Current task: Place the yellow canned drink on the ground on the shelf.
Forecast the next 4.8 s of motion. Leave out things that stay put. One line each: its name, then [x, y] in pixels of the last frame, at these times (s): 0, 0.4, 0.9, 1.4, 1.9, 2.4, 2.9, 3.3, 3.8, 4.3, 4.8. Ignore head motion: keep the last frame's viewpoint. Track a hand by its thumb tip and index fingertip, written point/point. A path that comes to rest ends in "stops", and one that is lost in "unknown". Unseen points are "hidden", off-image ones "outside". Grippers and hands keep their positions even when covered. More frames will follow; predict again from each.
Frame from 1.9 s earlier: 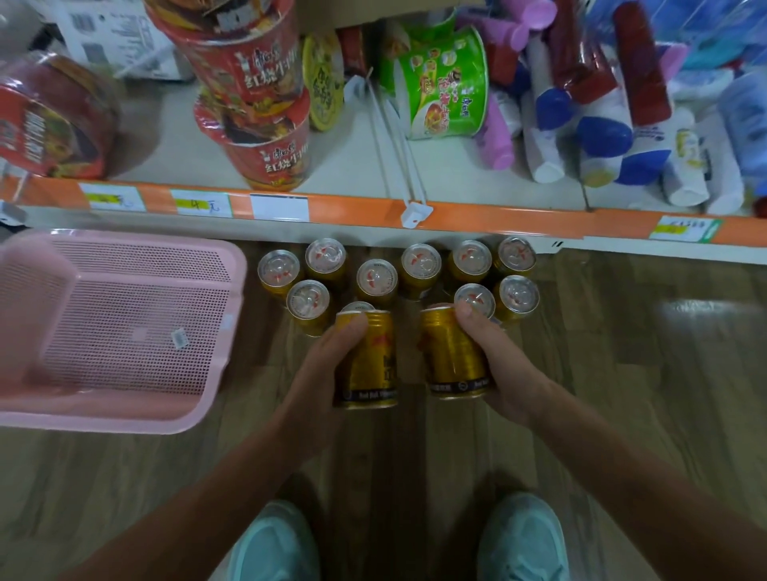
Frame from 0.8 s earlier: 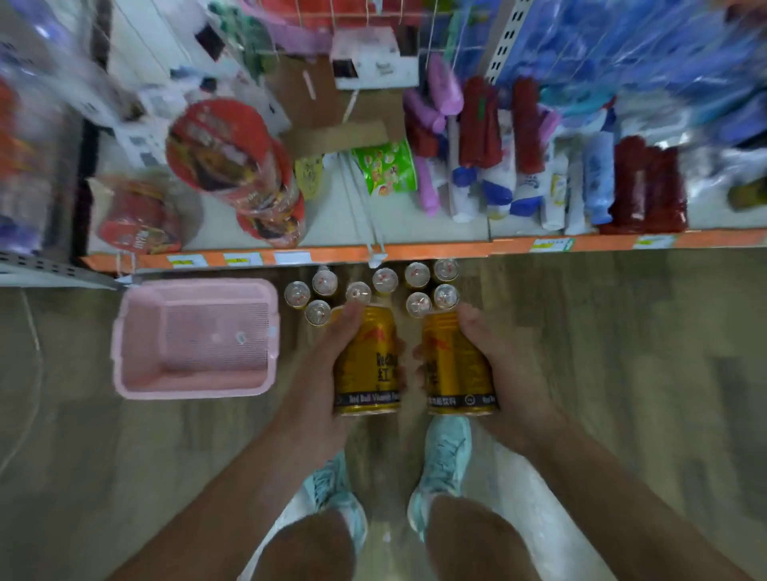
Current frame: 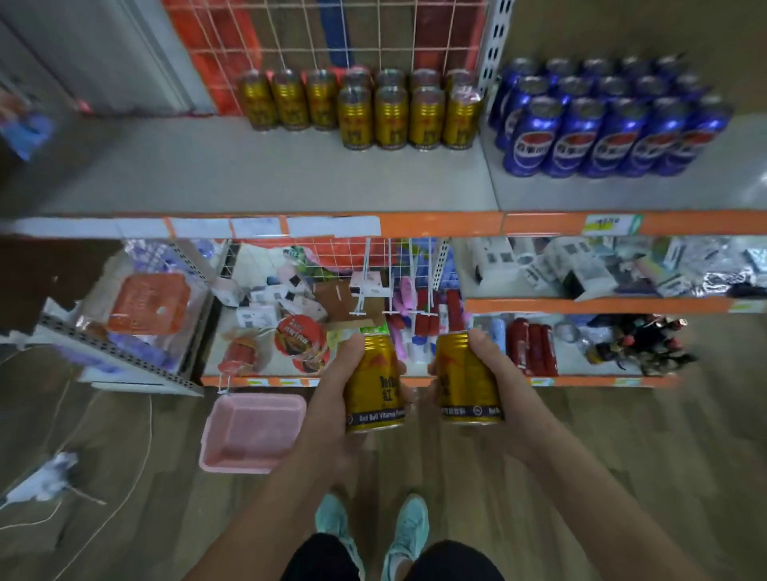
yellow Red Bull can: [374, 382] [305, 320] [230, 224] [264, 157] [274, 154] [281, 158] [283, 161] [279, 153] [284, 150] [287, 135] [289, 119]
yellow Red Bull can: [469, 379] [411, 304] [329, 220] [332, 154] [331, 161] [332, 165] [322, 170] [320, 161] [321, 157] [317, 140] [317, 122]
left hand: [371, 334]/[397, 354] [288, 268]/[326, 286] [211, 170]/[255, 203] [263, 118]/[270, 127] [284, 157]/[276, 133] [292, 163]/[284, 133] [288, 169]/[292, 132] [279, 174]/[286, 130] [291, 176]/[283, 130] [292, 158]/[284, 115] [292, 140]/[288, 100]
right hand: [466, 327]/[436, 353] [404, 254]/[379, 266] [307, 168]/[310, 193] [305, 121]/[321, 115] [317, 166]/[323, 139] [316, 167]/[333, 131] [317, 178]/[310, 135] [328, 181]/[313, 136] [333, 174]/[317, 135] [332, 141]/[317, 115] [330, 121]/[320, 100]

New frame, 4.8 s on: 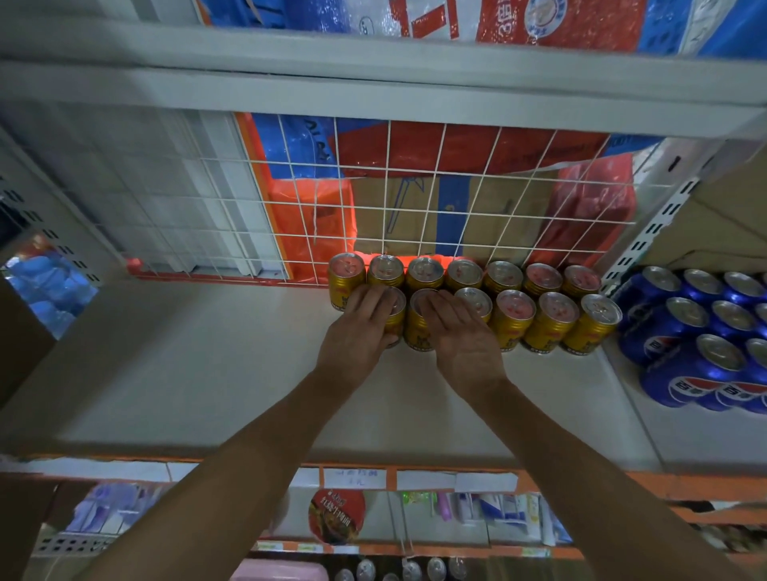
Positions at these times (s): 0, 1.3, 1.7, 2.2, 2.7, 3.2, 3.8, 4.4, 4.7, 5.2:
left hand: [391, 342]/[391, 297] [414, 557]/[405, 492] outside outside outside outside outside outside outside outside
right hand: [446, 332]/[429, 299] [457, 540]/[458, 480] outside outside outside outside outside outside outside outside

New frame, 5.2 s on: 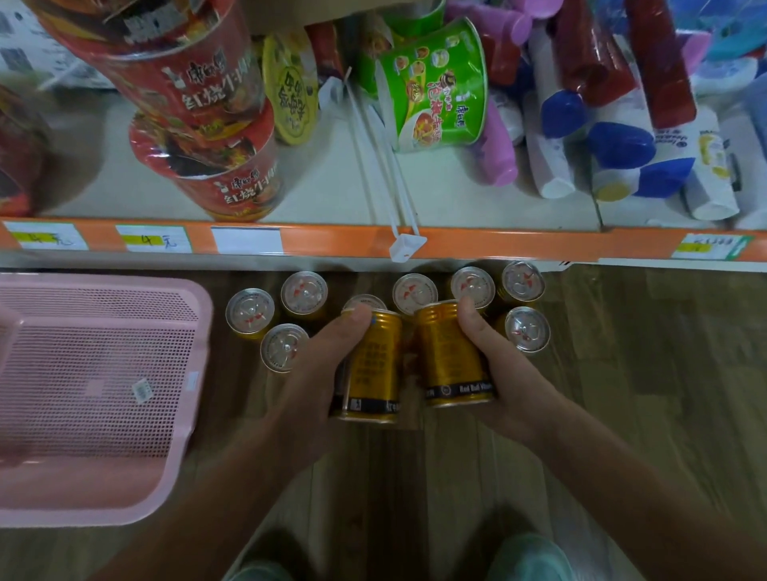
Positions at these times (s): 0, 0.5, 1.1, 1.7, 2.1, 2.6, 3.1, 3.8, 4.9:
yellow Red Bull can: [370, 365] [401, 397] hidden hidden hidden hidden hidden hidden hidden
yellow Red Bull can: [453, 353] [571, 388] hidden hidden hidden hidden hidden hidden hidden
left hand: [368, 313]/[391, 327] [429, 308]/[427, 346] unknown
right hand: [455, 312]/[421, 320] [584, 284]/[485, 334] unknown

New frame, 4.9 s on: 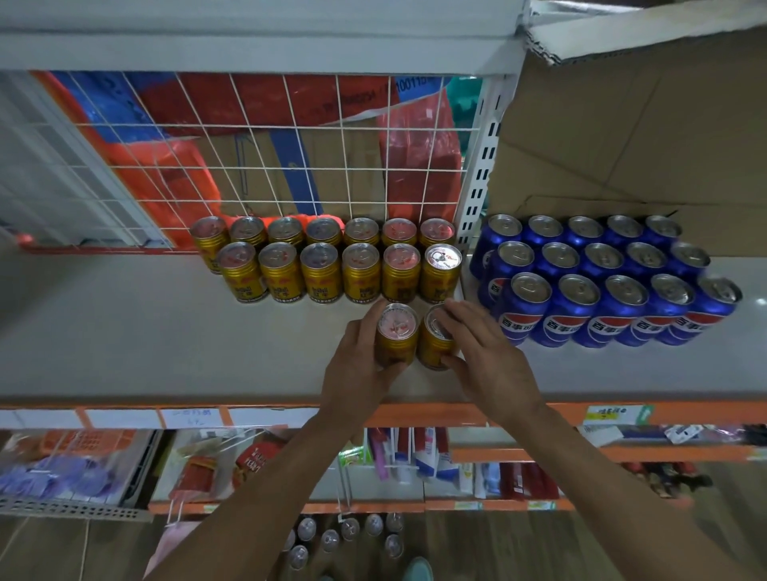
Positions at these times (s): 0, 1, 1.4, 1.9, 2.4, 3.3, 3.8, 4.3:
yellow Red Bull can: [397, 334] [405, 308] [406, 304] [407, 304] [405, 304] [405, 304] hidden hidden
yellow Red Bull can: [439, 337] [443, 308] [442, 305] [445, 306] [448, 305] [448, 305] hidden hidden
left hand: [408, 363]/[380, 300] [406, 334]/[406, 290] [406, 330]/[407, 285] [405, 340]/[403, 286] [407, 388]/[402, 338] outside outside outside/[371, 559]
right hand: [448, 361]/[444, 313] [461, 326]/[454, 284] [461, 331]/[451, 282] [467, 331]/[459, 283] [467, 378]/[467, 327] outside outside outside/[405, 570]

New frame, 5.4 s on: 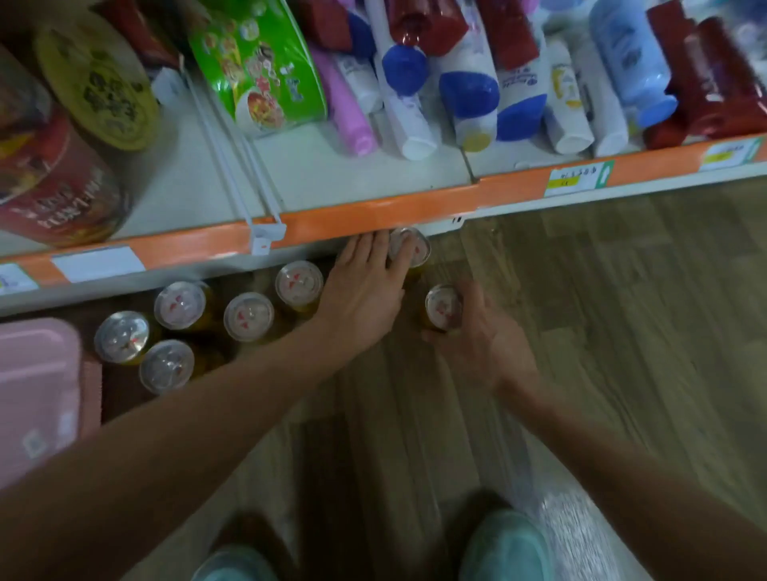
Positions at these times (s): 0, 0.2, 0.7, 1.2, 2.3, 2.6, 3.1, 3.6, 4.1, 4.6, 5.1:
yellow Red Bull can: [409, 252] [413, 246] [429, 284] [384, 314] [354, 351] [353, 351] hidden hidden hidden hidden hidden
yellow Red Bull can: [441, 309] [455, 312] [470, 316] [453, 316] [419, 342] [421, 351] hidden hidden hidden hidden hidden
left hand: [398, 288]/[405, 230] [424, 282]/[419, 223] [427, 312]/[448, 257] [387, 302]/[375, 251] [363, 322]/[366, 309] [373, 324]/[369, 314] unknown
right hand: [424, 332]/[452, 288] [437, 334]/[468, 293] [444, 337]/[483, 288] [456, 310]/[461, 273] [431, 295]/[394, 319] [438, 304]/[397, 322] unknown

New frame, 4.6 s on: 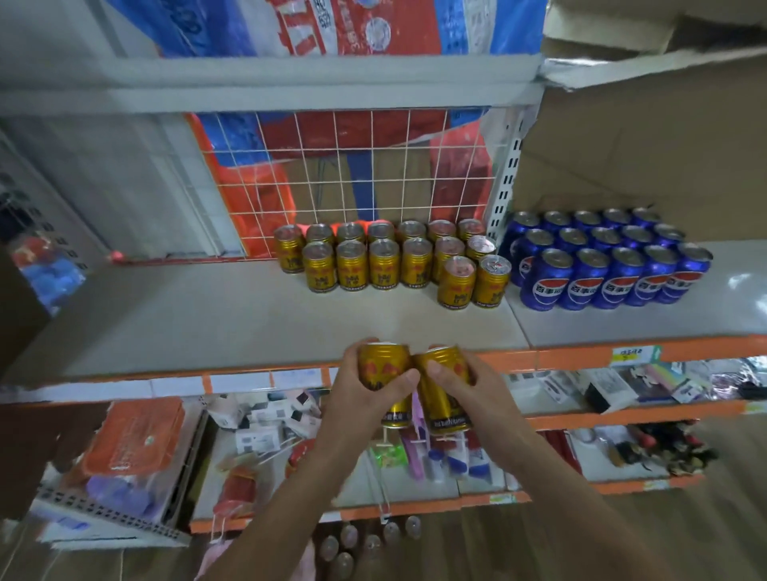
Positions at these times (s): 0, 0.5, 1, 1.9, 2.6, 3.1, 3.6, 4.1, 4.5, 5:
yellow Red Bull can: [387, 383] [375, 339] [385, 316] [392, 308] [393, 290] [394, 288] [391, 288] [391, 288] [391, 288] hidden
yellow Red Bull can: [445, 388] [429, 342] [425, 319] [421, 309] [420, 289] [420, 288] [426, 286] [426, 286] [426, 286] hidden
left hand: [417, 372]/[382, 339] [397, 333]/[373, 301] [406, 327]/[382, 291] [384, 327]/[391, 283] [385, 307]/[393, 267] [391, 301]/[396, 265] [375, 355]/[368, 314] [354, 461]/[344, 414] [390, 566]/[380, 514] outside/[395, 558]
right hand: [426, 360]/[430, 349] [406, 333]/[420, 307] [411, 329]/[422, 291] [440, 313]/[427, 283] [438, 292]/[425, 265] [433, 301]/[424, 266] [423, 356]/[426, 309] [403, 455]/[404, 409] [434, 547]/[426, 496] outside/[438, 554]

